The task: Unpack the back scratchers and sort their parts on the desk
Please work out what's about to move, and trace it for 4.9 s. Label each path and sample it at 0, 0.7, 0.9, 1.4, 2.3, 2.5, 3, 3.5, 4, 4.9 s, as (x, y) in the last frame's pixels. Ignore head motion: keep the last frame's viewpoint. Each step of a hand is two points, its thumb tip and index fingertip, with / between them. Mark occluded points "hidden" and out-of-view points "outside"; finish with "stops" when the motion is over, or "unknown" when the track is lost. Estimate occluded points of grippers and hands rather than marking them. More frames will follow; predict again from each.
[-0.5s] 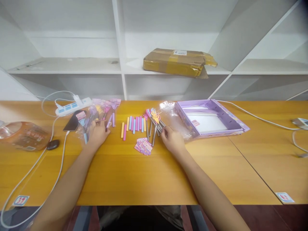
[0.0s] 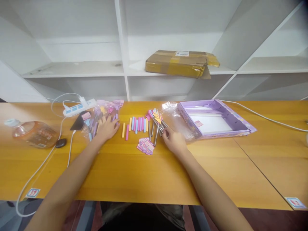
purple back scratcher with metal shaft: hidden (122, 118) (142, 145) (137, 156) (128, 152) (128, 151) (145, 148) (140, 150) (139, 149) (146, 189)
purple handle grip: hidden hidden hidden (123, 175) (120, 168) (120, 167) (139, 163) (134, 159) (132, 155) (135, 166)
clear plastic sleeve: hidden (123, 118) (144, 144) (132, 162) (124, 160) (124, 160) (149, 133) (195, 92) (182, 118) (174, 121)
pink paper label: hidden (134, 103) (157, 132) (151, 140) (153, 137) (150, 141) hidden hidden hidden hidden
left hand: (118, 123)/(118, 119) (121, 128)/(122, 124) (131, 153)/(136, 150) (142, 160)/(145, 144) (136, 152)/(139, 142) (136, 150)/(139, 146) (142, 165)/(145, 162) (142, 163)/(142, 166) (141, 162)/(137, 161) (140, 167)/(140, 169)
right hand: (164, 132)/(162, 133) (158, 132)/(157, 127) (153, 134)/(153, 130) (155, 133)/(157, 134) (156, 132)/(157, 137) (154, 135)/(153, 137) (153, 123)/(156, 134) (173, 109)/(174, 111) (182, 112)/(185, 105) (131, 186)/(139, 190)

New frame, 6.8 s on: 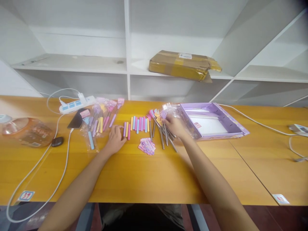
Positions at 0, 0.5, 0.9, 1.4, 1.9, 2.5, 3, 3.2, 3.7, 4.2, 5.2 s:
second purple back scratcher with metal shaft: (117, 112) (117, 112) (117, 112) (117, 112) (123, 119) (163, 146) (149, 159) (142, 156) (144, 161) (143, 163) (144, 175)
second purple handle grip: (113, 120) (113, 120) (113, 120) (113, 120) (112, 126) (144, 152) (138, 180) (126, 176) (123, 177) (123, 178) (122, 181)
second clear plastic sleeve: (116, 114) (116, 114) (116, 114) (116, 114) (123, 119) (165, 145) (148, 164) (141, 159) (143, 162) (142, 163) (144, 174)
second pink paper label: (121, 101) (121, 101) (121, 101) (121, 101) (135, 110) (191, 138) (162, 138) (159, 139) (158, 146) (160, 149) (160, 142)
left hand: (124, 137)/(123, 128) (123, 137)/(123, 128) (113, 131)/(110, 120) (114, 127)/(110, 120) (110, 126)/(109, 128) (141, 153)/(140, 151) (153, 164)/(151, 148) (146, 162)/(149, 146) (146, 171)/(151, 150) (144, 175)/(153, 153) (146, 184)/(153, 190)
right hand: (163, 120)/(164, 123) (174, 127)/(171, 127) (175, 137)/(170, 137) (172, 141)/(167, 141) (171, 142)/(166, 143) (170, 143)/(163, 136) (153, 157)/(150, 155) (161, 144)/(162, 137) (166, 142)/(161, 142) (166, 142)/(164, 146) (164, 139)/(164, 142)

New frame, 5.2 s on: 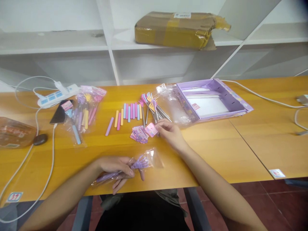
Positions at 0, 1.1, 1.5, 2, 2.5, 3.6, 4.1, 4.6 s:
second purple back scratcher with metal shaft: (131, 168) (146, 145) (149, 145) (145, 139) (149, 180) (148, 202) (145, 199) (173, 147)
second purple handle grip: (107, 177) (133, 157) (134, 156) (130, 150) hidden (133, 165) (124, 154) (96, 118)
second clear plastic sleeve: (130, 168) (207, 90) (181, 93) (172, 103) (173, 106) (173, 106) hidden hidden
left hand: (134, 177)/(143, 181) (138, 165)/(138, 168) (139, 160)/(137, 167) (137, 151)/(129, 155) (139, 160)/(130, 164) (142, 156)/(132, 158) (130, 143)/(122, 148) (107, 122)/(97, 111)
right hand: (155, 126)/(155, 130) (192, 94)/(180, 113) (185, 82)/(186, 87) (174, 96)/(175, 90) (125, 175)/(138, 178) (127, 201)/(135, 197) outside (155, 144)/(157, 148)

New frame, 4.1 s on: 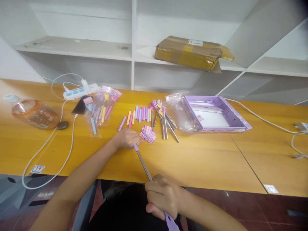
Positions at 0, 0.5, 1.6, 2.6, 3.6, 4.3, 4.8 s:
second purple back scratcher with metal shaft: (153, 184) (182, 142) (158, 124) (159, 124) hidden hidden hidden
second purple handle grip: (135, 147) (115, 114) (121, 125) stops
yellow back scratcher with metal shaft: hidden hidden (106, 101) (125, 99) (130, 144) stops
yellow handle grip: hidden hidden (102, 113) (117, 113) (109, 160) stops
third clear plastic sleeve: hidden hidden hidden (124, 103) (126, 147) stops
third pink paper label: hidden hidden hidden (131, 85) (146, 129) stops
left hand: (142, 139)/(134, 142) (122, 118)/(116, 108) unknown
right hand: (145, 215)/(156, 213) (168, 138)/(168, 143) (160, 120)/(158, 119) (160, 120)/(158, 118) (149, 129)/(152, 125) (152, 127)/(152, 128) (152, 128)/(150, 125)

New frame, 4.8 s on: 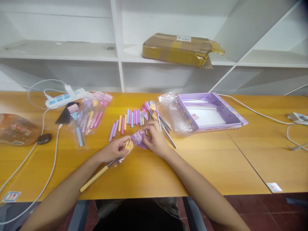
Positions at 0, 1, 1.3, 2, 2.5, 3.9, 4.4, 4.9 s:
yellow back scratcher with metal shaft: (119, 155) (119, 146) (125, 151) (143, 145) (147, 149) (155, 213) (150, 219) (154, 220)
yellow handle grip: (94, 179) (98, 173) (107, 170) (128, 159) (131, 157) hidden (139, 185) (141, 183)
third clear plastic sleeve: (113, 161) (114, 153) (117, 161) (163, 115) (175, 110) (174, 115) stops
left hand: (131, 150)/(136, 139) (128, 139)/(130, 132) (134, 144)/(133, 150) (137, 170)/(140, 167) (136, 165)/(138, 163) (137, 188)/(127, 185) (142, 179)/(134, 182) (144, 172)/(135, 177)
right hand: (145, 134)/(142, 132) (149, 133)/(149, 135) (141, 137)/(137, 137) (158, 126)/(159, 126) (174, 96)/(177, 98) (136, 213)/(133, 193) (129, 210)/(147, 215) (133, 209)/(155, 219)

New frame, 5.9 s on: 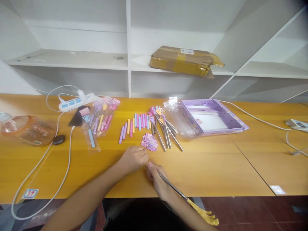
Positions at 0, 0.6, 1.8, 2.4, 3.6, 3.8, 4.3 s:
yellow back scratcher with metal shaft: (185, 198) (182, 197) (252, 182) (167, 129) (177, 156) (182, 150) (162, 124)
yellow handle grip: (147, 163) (148, 161) (109, 122) (114, 128) (119, 128) stops
left hand: (145, 153)/(141, 160) (147, 147)/(142, 155) (118, 130)/(110, 117) (119, 135)/(119, 125) (122, 128)/(122, 127) (120, 128)/(122, 129) (119, 129)/(120, 132)
right hand: (149, 161)/(154, 175) (153, 162)/(156, 178) (190, 142)/(188, 152) (165, 128)/(170, 130) (180, 146)/(181, 154) (180, 140)/(179, 145) (159, 118)/(161, 118)

